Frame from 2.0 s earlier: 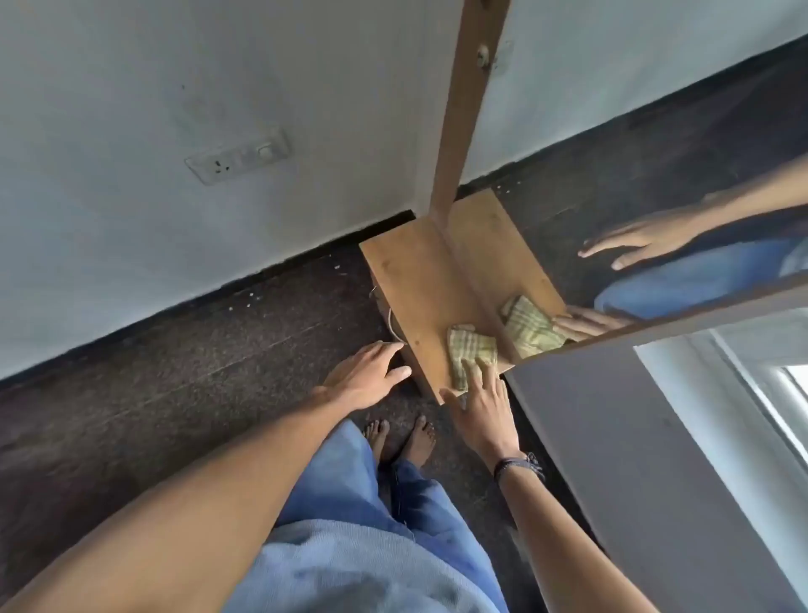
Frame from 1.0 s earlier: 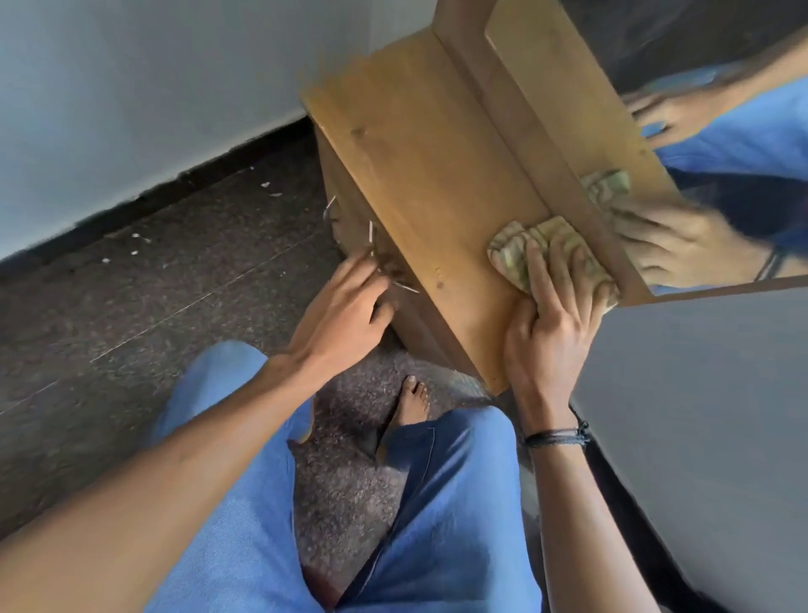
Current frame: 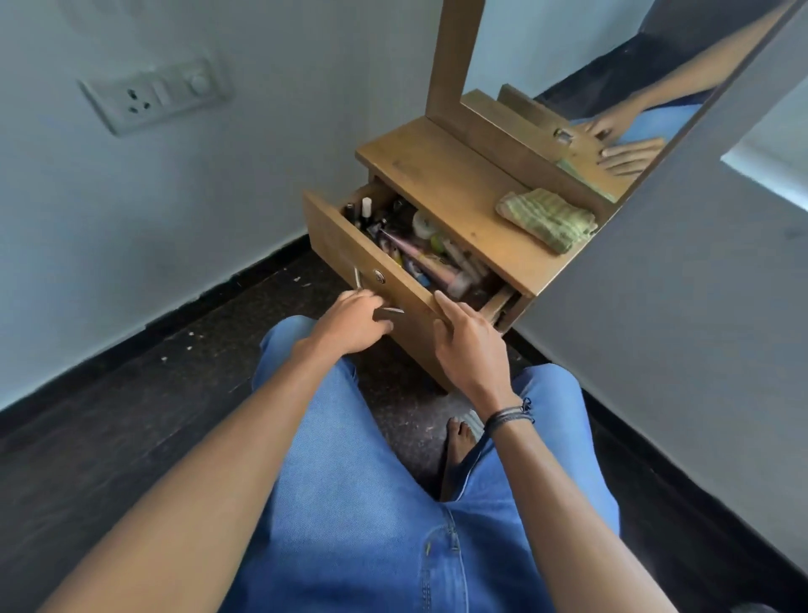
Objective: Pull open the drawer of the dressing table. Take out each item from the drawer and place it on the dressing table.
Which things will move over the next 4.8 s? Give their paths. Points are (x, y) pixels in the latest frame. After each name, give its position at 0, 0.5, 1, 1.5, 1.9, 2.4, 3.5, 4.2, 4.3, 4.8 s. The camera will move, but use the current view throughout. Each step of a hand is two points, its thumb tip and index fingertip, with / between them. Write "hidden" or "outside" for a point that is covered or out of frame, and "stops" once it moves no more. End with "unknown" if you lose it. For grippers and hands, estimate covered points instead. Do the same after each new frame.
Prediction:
wooden drawer: (404, 268) (384, 291) stops
clear plastic box: (465, 262) (465, 262) (465, 262) (465, 262) (465, 262) (465, 262) (416, 260) (397, 161) (403, 147) (422, 134)
left hand: (391, 322)/(386, 307) (357, 263)/(371, 252) (373, 296)/(393, 275) (374, 298)/(380, 267) (371, 294)/(373, 261) (368, 275)/(376, 254) (403, 257)/(397, 258) (370, 167)/(372, 162) (374, 161)/(366, 151) (400, 203)/(394, 179)
right hand: (441, 319)/(439, 289) (403, 358)/(400, 323) (403, 353)/(394, 341) (403, 316)/(411, 291) (392, 326)/(411, 291) (388, 326)/(402, 293) (423, 300)/(430, 288) (408, 213)/(435, 181) (414, 189)/(439, 165) (422, 166)/(448, 153)

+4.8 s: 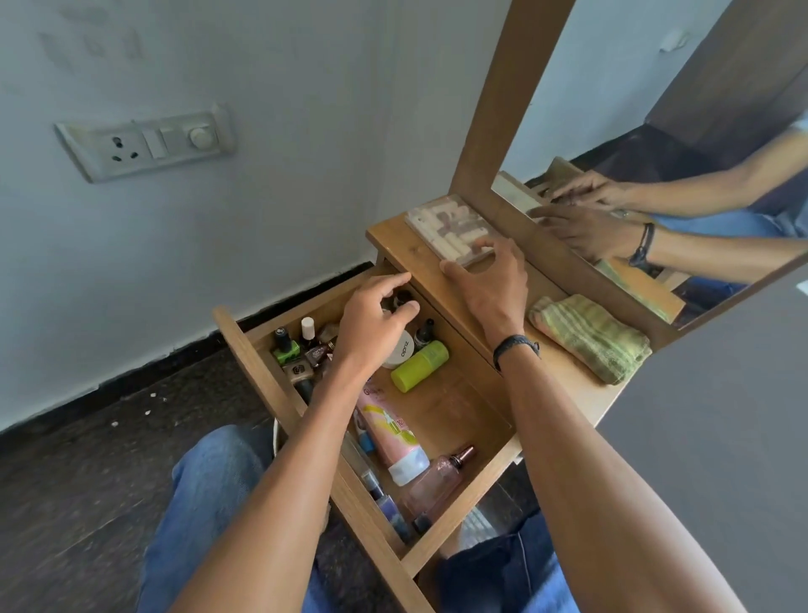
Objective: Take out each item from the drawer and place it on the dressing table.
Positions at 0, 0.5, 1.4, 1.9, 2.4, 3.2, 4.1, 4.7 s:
pink lotion tube: (390, 430) (390, 430) (378, 416) (388, 376) (464, 228) (474, 213) (480, 212) (481, 218)
left hand: (415, 301)/(410, 271) (408, 309)/(411, 290) (373, 370)/(365, 354) (351, 324)/(362, 309) (355, 278)/(362, 270) (415, 307)/(420, 301) (371, 338)/(378, 318) (356, 346)/(369, 330)
right hand: (444, 258)/(474, 244) (452, 255)/(481, 241) (367, 446)/(391, 392) (388, 416)/(405, 367) (462, 260)/(485, 228) (486, 236)/(488, 216) (476, 246)/(480, 230) (394, 364)/(394, 334)

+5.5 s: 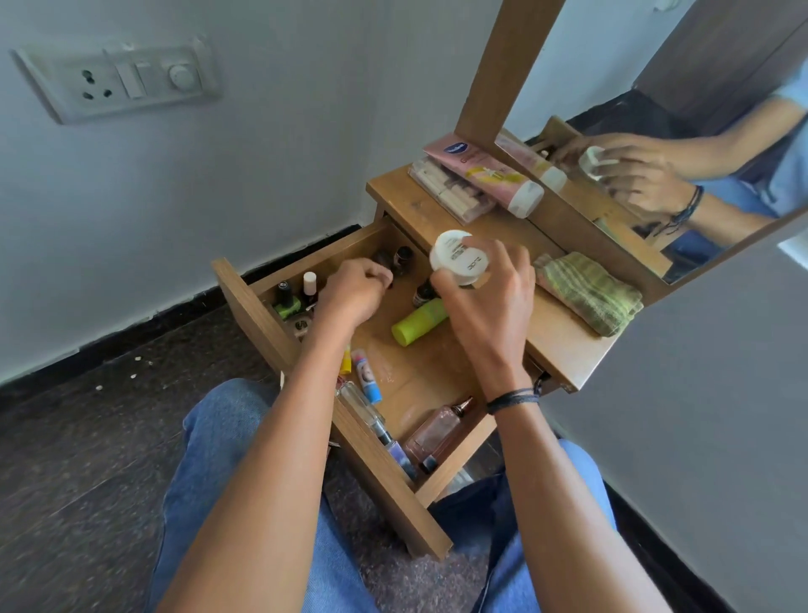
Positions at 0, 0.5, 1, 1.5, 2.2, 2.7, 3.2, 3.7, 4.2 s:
round white jar: (458, 257) (494, 239) (501, 229) (506, 225) (531, 221) stops
lime green bottle: (419, 322) (419, 322) (434, 316) (425, 290) (434, 215) (502, 214) (499, 203) stops
left hand: (386, 272)/(397, 278) (420, 334)/(409, 310) (439, 327)/(410, 304) (431, 283)/(422, 274) (440, 217)/(420, 179) (507, 225)/(504, 184) (485, 222)/(489, 199) (394, 262)/(413, 253) (437, 295)/(426, 287)
right hand: (440, 273)/(464, 248) (482, 251)/(496, 237) (500, 249)/(510, 233) (512, 248)/(510, 231) (501, 249)/(498, 252) (510, 248)/(500, 238) (501, 245)/(495, 237) (499, 250)/(483, 247) (493, 251)/(479, 251)

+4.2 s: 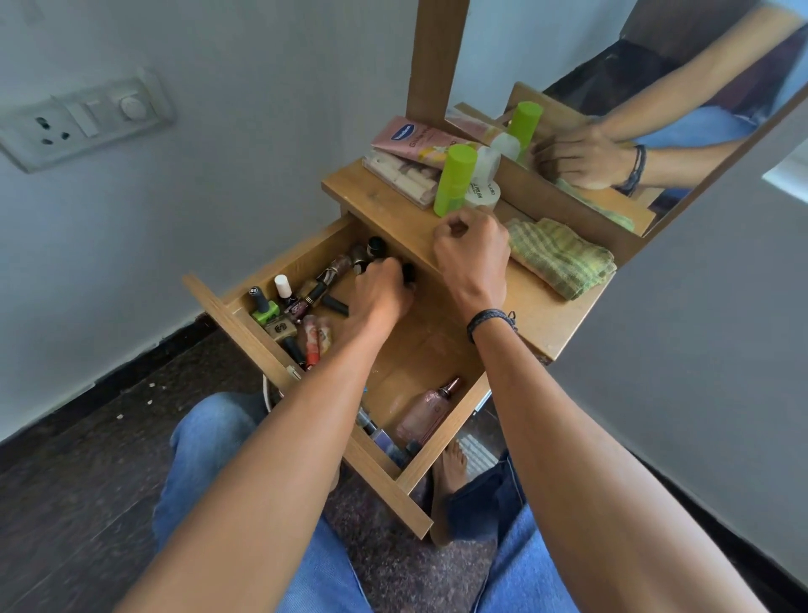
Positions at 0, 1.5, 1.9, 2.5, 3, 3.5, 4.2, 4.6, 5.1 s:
small black bottle with white label: (408, 273) (434, 209) (447, 207) (462, 207) (467, 205) stops
left hand: (408, 283)/(398, 277) (408, 230)/(421, 196) (411, 237)/(432, 211) (420, 235)/(445, 214) (385, 232)/(409, 209) (317, 267)/(325, 260) (298, 294)/(294, 266) (298, 292)/(293, 258) (352, 293)/(350, 273)
right hand: (452, 230)/(438, 232) (431, 224)/(440, 219) (443, 222)/(451, 222) (466, 223)/(473, 215) (490, 227)/(485, 212) (463, 221)/(456, 224) (450, 229)/(443, 231) (424, 248)/(413, 245) (435, 414)/(418, 385)

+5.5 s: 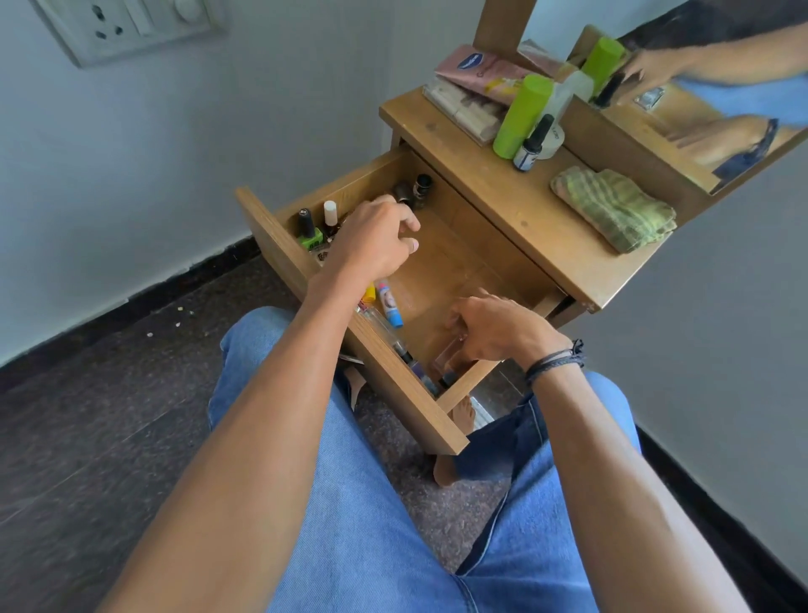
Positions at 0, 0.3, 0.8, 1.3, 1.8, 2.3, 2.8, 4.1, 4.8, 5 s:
green checked cloth: (614, 207) (614, 207) (614, 207) (614, 207) (614, 207) (614, 207) (615, 193) (621, 204) (637, 210) (637, 210)
pink perfume bottle: (452, 350) (458, 351) (460, 349) (457, 343) (492, 159) (497, 135) stops
left hand: (414, 239)/(415, 223) (431, 274)/(435, 259) (435, 283)/(439, 266) (426, 259)/(440, 252) (407, 234)/(423, 215) (414, 233)/(422, 211) (420, 239)/(428, 225) (424, 242)/(431, 227) (387, 266)/(397, 251) (387, 267)/(389, 256)
right hand: (458, 351)/(455, 330) (461, 351)/(460, 326) (451, 310)/(474, 335) (445, 351)/(442, 325) (485, 158)/(492, 111) (493, 149)/(531, 75) (572, 193)/(605, 164) (616, 226)/(616, 229) (526, 245)/(527, 231) (412, 302)/(415, 291)

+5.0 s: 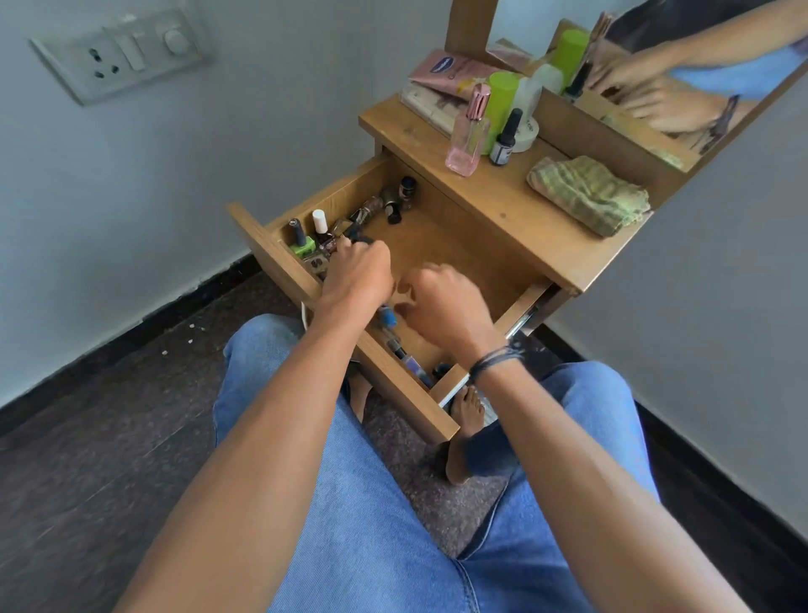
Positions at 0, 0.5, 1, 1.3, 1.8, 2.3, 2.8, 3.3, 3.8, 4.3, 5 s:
lip balm with blue cap: (386, 315) (388, 303) (432, 259) (502, 175) (499, 151) (511, 145) (543, 149) (503, 152) (496, 151) stops
left hand: (376, 269)/(377, 258) (379, 260)/(382, 249) (380, 259)/(411, 246) (385, 256)/(409, 239) (398, 257)/(414, 243) (401, 258)/(413, 242) (402, 257)/(414, 244) (403, 257)/(414, 242) (344, 218)/(365, 197) (342, 220)/(354, 194) (383, 246)/(405, 246)
right hand: (401, 300)/(404, 290) (391, 307)/(396, 278) (444, 252)/(450, 240) (517, 168)/(523, 152) (492, 165)/(513, 117) (499, 159)/(527, 125) (526, 149)/(536, 143) (487, 170)/(502, 188) (511, 174)/(513, 153) (398, 347)/(387, 329) (426, 363)/(404, 351)

